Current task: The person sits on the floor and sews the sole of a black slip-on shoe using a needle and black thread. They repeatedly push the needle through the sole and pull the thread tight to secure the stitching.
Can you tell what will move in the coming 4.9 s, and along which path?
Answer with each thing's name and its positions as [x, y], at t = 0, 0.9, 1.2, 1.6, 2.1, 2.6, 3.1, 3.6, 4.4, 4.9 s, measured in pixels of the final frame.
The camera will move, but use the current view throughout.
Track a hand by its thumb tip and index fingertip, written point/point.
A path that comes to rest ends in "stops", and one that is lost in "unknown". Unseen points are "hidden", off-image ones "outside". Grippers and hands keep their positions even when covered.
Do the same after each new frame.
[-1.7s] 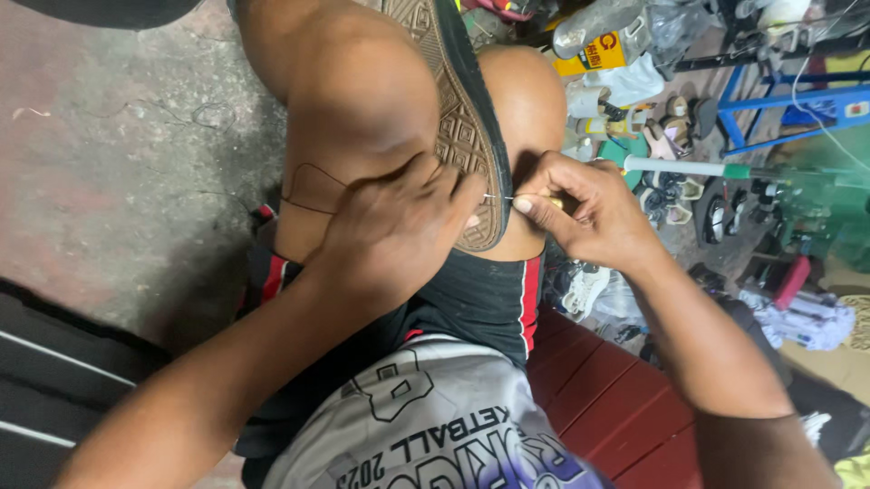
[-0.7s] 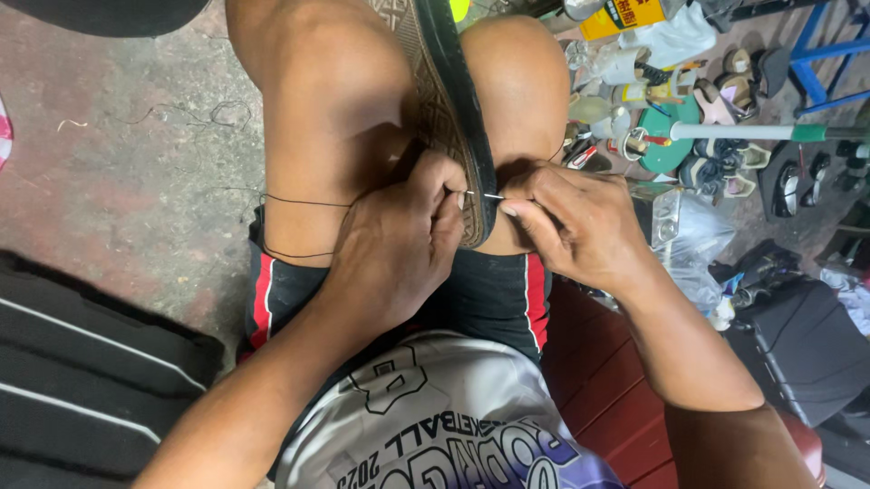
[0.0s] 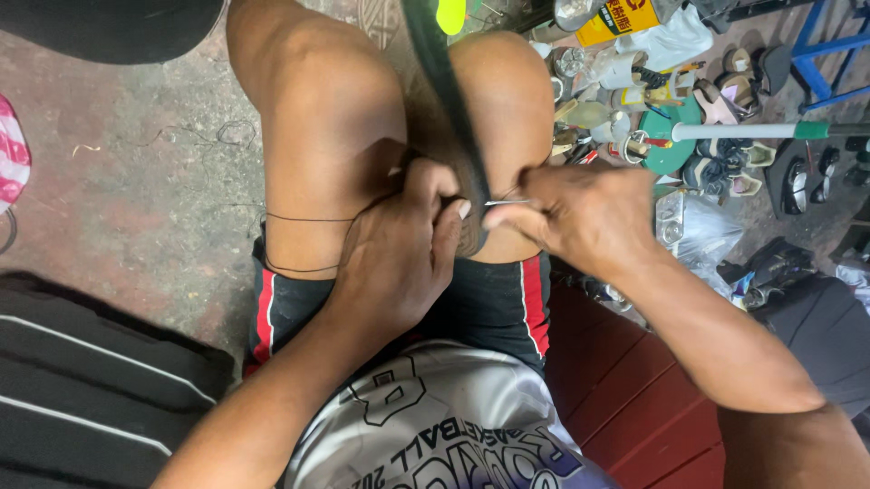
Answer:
black slip-on shoe with brown sole: [444, 115] [456, 90] [474, 101] [463, 106] [470, 109] [457, 107] [452, 105] [462, 112] [444, 114] [449, 114]
yellow-handled stitching needle (awl): [517, 202] [560, 215] [534, 222] [531, 232] [544, 226] [557, 220] [513, 223] [520, 216] [507, 194] [594, 178]
black thread: [306, 219] [338, 208] [336, 207] [343, 214] [318, 220] [325, 209] [562, 160] [354, 217] [364, 161] [518, 200]
left hand: [465, 208]/[449, 187] [517, 222]/[524, 209] [473, 229]/[478, 190] [503, 248]/[509, 149] [512, 252]/[502, 137] [454, 246]/[452, 179] [438, 225]/[427, 209] [274, 213]/[241, 210] [422, 192]/[406, 210] [470, 218]/[429, 219]
right hand: [493, 214]/[547, 203] [535, 222]/[573, 218] [507, 241]/[514, 204] [508, 248]/[512, 226] [763, 109]/[786, 110] [540, 218]/[525, 176] [460, 235]/[480, 186] [464, 233]/[489, 182] [464, 241]/[482, 149] [560, 196]/[557, 209]

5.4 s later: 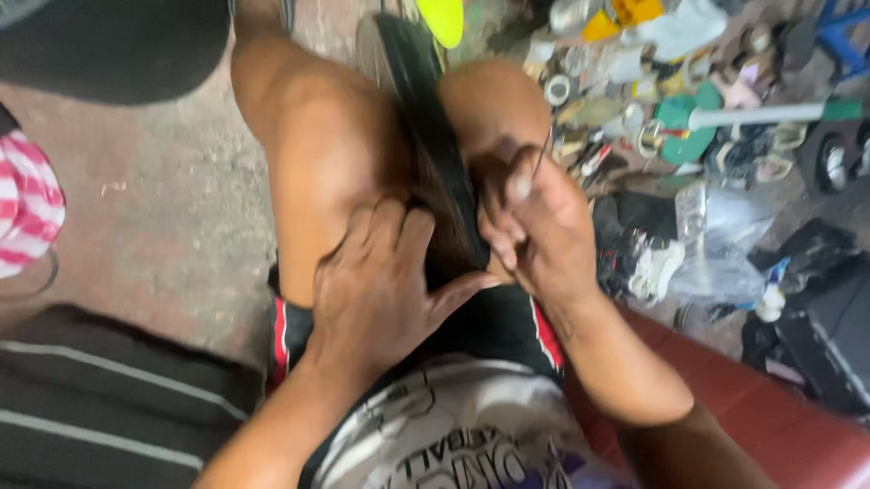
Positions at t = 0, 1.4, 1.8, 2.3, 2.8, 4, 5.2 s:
black slip-on shoe with brown sole: [435, 147] [448, 152] [454, 149] [449, 147] [430, 156] [441, 172] [449, 162]
yellow-handled stitching needle (awl): [538, 160] [492, 265] [493, 260] [502, 244] [531, 252] [539, 248] [548, 233]
black thread: hidden [522, 173] [551, 201] [555, 186] hidden [321, 256] [289, 254]
left hand: [488, 271]/[427, 235] [474, 283]/[448, 250] [479, 280]/[453, 247] [481, 266]/[460, 222] [477, 274]/[456, 228] [218, 247]/[179, 246] [427, 280]/[410, 268]
right hand: [516, 181]/[519, 198] [518, 277]/[501, 251] [531, 279]/[503, 249] [538, 262]/[513, 239] [530, 254]/[512, 245] [517, 245]/[524, 245] [526, 239]/[534, 238]

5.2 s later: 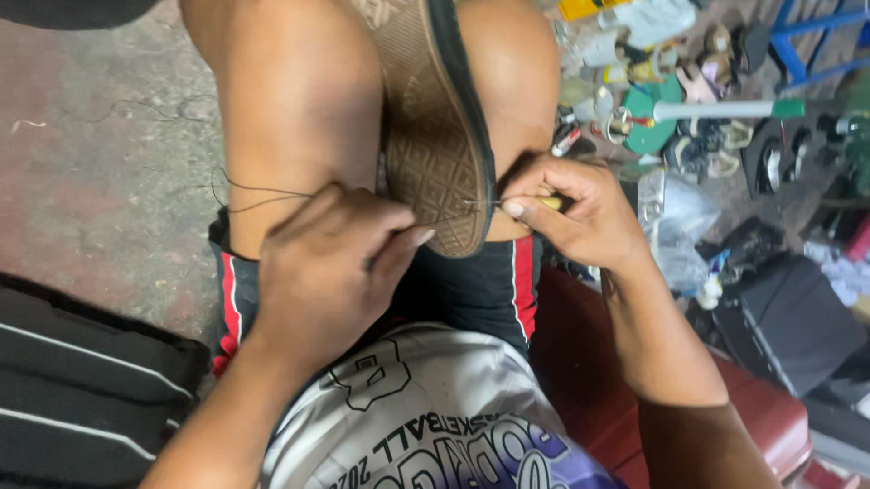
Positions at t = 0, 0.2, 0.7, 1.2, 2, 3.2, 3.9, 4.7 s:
black slip-on shoe with brown sole: [438, 120] [436, 120] [439, 122] [439, 127] [446, 111] [443, 111] [452, 104] [436, 116]
yellow-handled stitching needle (awl): [533, 202] [530, 208] [528, 214] [492, 215] [543, 215] [574, 235] [542, 231] [511, 228]
black thread: [265, 194] [316, 190] [314, 169] [328, 176] [499, 213] [512, 243] [508, 191] [455, 220]
left hand: [419, 236]/[402, 221] [397, 236]/[399, 240] [444, 214]/[447, 202] [444, 215]/[428, 196] [489, 241]/[457, 172] [493, 250]/[516, 170] [504, 259]/[502, 151] [430, 220]/[422, 209]
right hand: [511, 208]/[518, 207] [508, 209]/[516, 209] [505, 216]/[508, 210] [489, 226]/[516, 211] [543, 215]/[588, 224] [520, 247]/[524, 239] [646, 187]/[632, 178] [456, 237]/[489, 193]

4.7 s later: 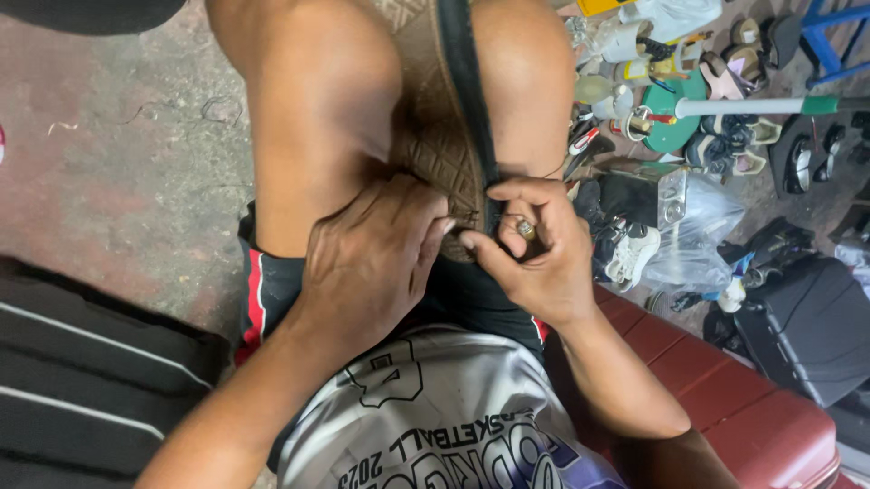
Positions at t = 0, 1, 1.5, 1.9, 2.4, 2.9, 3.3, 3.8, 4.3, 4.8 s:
black slip-on shoe with brown sole: [446, 115] [436, 123] [443, 121] [449, 120] [438, 116] [439, 113] [435, 104] [433, 96] [449, 102] [436, 103]
yellow-handled stitching needle (awl): [523, 228] [518, 225] [551, 251] [518, 212] [518, 207] [512, 207] [513, 207] [571, 220] [546, 174] [527, 206]
black thread: [465, 221] [321, 225] [516, 202] [508, 218] [505, 218] [503, 217] [410, 196] [506, 220] [574, 147] [533, 172]
left hand: [440, 222]/[431, 211] [241, 218]/[204, 253] [456, 235]/[436, 198] [441, 217]/[423, 217] [451, 214]/[439, 209] [448, 222]/[434, 225] [382, 176]/[368, 209] [454, 231]/[425, 217] [467, 238]/[412, 239] [404, 247]/[373, 207]
right hand: [467, 237]/[501, 193] [462, 235]/[498, 193] [514, 301]/[538, 183] [462, 255]/[504, 157] [460, 249]/[498, 153] [461, 246]/[492, 150] [452, 248]/[498, 151] [543, 224]/[541, 231] [520, 189]/[517, 221] [543, 223]/[530, 200]

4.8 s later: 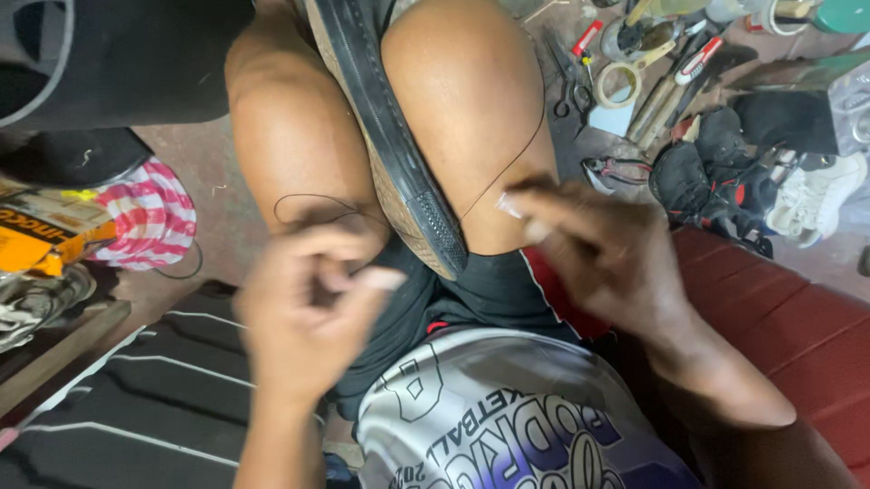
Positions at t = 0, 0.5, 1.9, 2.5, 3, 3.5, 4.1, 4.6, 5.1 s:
yellow-handled stitching needle (awl): [514, 208] [456, 242] [507, 216] [512, 214] [465, 225] [473, 225] [590, 221] hidden hidden
black thread: [500, 177] [500, 177] [328, 187] [517, 144] [525, 153] [524, 155] [501, 215] [502, 166] [487, 263]
left hand: [387, 270]/[346, 242] [454, 264]/[403, 232] [443, 252]/[396, 209] [364, 233]/[383, 248] [427, 236]/[418, 225] [430, 235]/[412, 222] [461, 250]/[395, 199] [460, 248]/[450, 241] [463, 275]/[448, 198]
right hand: [539, 222]/[515, 200] [497, 252]/[463, 225] [491, 224]/[492, 217] [501, 218]/[489, 212] [493, 228]/[474, 215] [463, 242]/[513, 228] [533, 215]/[596, 212] [486, 290]/[515, 236] [499, 276]/[506, 269]

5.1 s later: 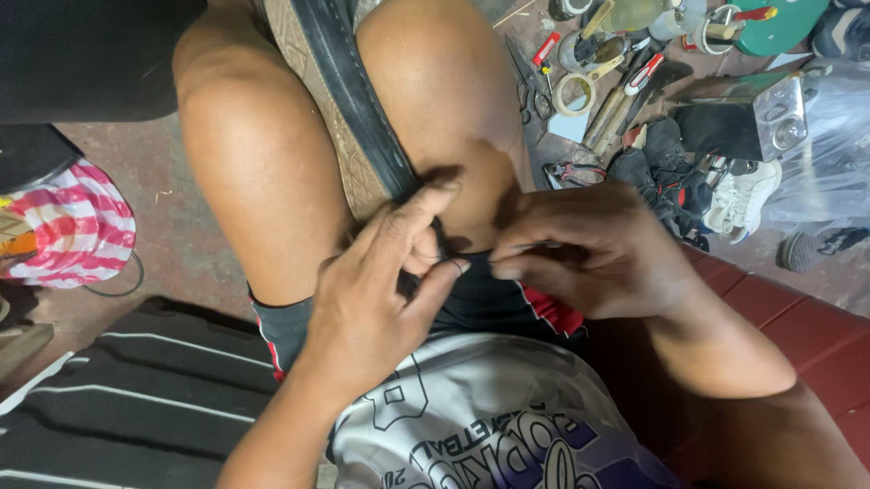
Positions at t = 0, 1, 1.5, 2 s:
black slip-on shoe with brown sole: [364, 122] [364, 115] [380, 124] [381, 129]
yellow-handled stitching needle (awl): hidden [457, 254] [477, 224] [473, 216]
black thread: [476, 253] [499, 152] [416, 221] [490, 148]
left hand: [450, 267]/[437, 185] [430, 267]/[411, 180] [403, 229]/[389, 222] [322, 273]/[332, 277]
right hand: [488, 266]/[495, 258] [492, 237]/[474, 208] [438, 262]/[450, 191] [432, 246]/[438, 183]

